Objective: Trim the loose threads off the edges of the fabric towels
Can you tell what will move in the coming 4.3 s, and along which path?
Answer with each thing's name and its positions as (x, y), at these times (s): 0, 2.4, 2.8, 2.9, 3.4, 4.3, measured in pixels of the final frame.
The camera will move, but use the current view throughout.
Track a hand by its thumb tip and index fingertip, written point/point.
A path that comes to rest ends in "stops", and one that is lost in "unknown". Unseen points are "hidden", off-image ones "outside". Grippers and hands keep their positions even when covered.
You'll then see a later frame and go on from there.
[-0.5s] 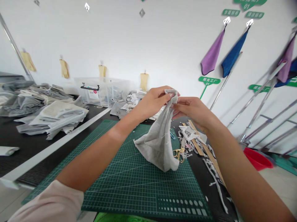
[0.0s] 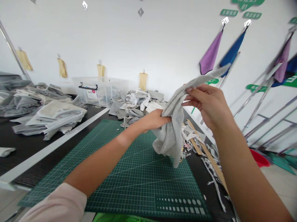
light gray fabric piece: (172, 126) (54, 115) stops
left hand: (173, 119)/(173, 118) (75, 120)/(69, 114) (85, 115)/(84, 110) (90, 115)/(89, 111) (104, 121)/(106, 119) (108, 122)/(110, 120)

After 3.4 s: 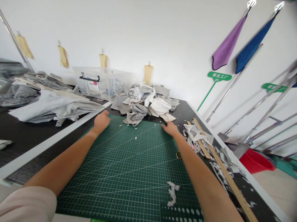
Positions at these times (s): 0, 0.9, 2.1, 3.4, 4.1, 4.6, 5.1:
cream fabric piece: (168, 117) (171, 113) (157, 109) (158, 136) (153, 153) stops
blue thread snips: (176, 134) (176, 134) (176, 134) (176, 134) (176, 134) (176, 134) (167, 134)
left hand: (106, 116)/(108, 114) (109, 118)/(112, 116) (160, 82)/(166, 80) (125, 115)/(126, 112) (131, 130)/(127, 127) unknown
right hand: (163, 125)/(165, 123) (181, 95)/(180, 91) (171, 112)/(168, 112) (212, 131)/(206, 133) (182, 138)/(182, 139) (174, 134)/(177, 136) unknown

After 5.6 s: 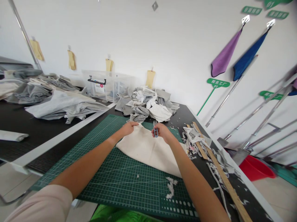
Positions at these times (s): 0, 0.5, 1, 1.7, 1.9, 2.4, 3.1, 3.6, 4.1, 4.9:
blue thread snips: (155, 131) (145, 128) stops
left hand: (134, 128)/(139, 126) (134, 129)/(139, 126) (137, 129)/(141, 128) (135, 128)/(139, 128) (138, 129)/(141, 128) (139, 129)/(141, 128) stops
right hand: (154, 127)/(156, 127) (144, 130)/(143, 126) (143, 130)/(143, 130) stops

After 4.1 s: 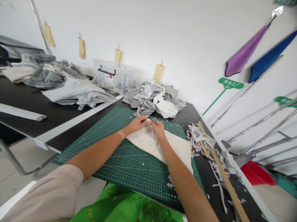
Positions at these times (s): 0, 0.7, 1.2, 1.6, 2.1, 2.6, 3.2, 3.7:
blue thread snips: (155, 121) (155, 122) (152, 125) (151, 124) (150, 123) stops

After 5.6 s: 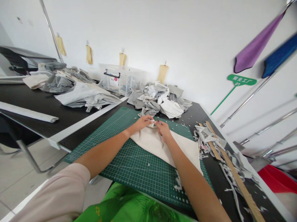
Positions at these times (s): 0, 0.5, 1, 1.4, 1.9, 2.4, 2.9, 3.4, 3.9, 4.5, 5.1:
cream fabric piece: (162, 146) (163, 140) (175, 122) (177, 111) (187, 124) (175, 150) (171, 152) stops
blue thread snips: (158, 123) (171, 113) (225, 95) (281, 91) (295, 94) (199, 115) (165, 122) (164, 124) stops
left hand: (154, 122)/(153, 121) (151, 121)/(151, 119) (155, 105)/(155, 104) (148, 78)/(151, 80) (155, 81)/(154, 85) (158, 117)/(157, 119) (159, 121)/(159, 123) stops
right hand: (154, 121)/(156, 124) (166, 112)/(167, 115) (213, 93)/(215, 97) (256, 86)/(260, 94) (261, 93)/(271, 102) unknown

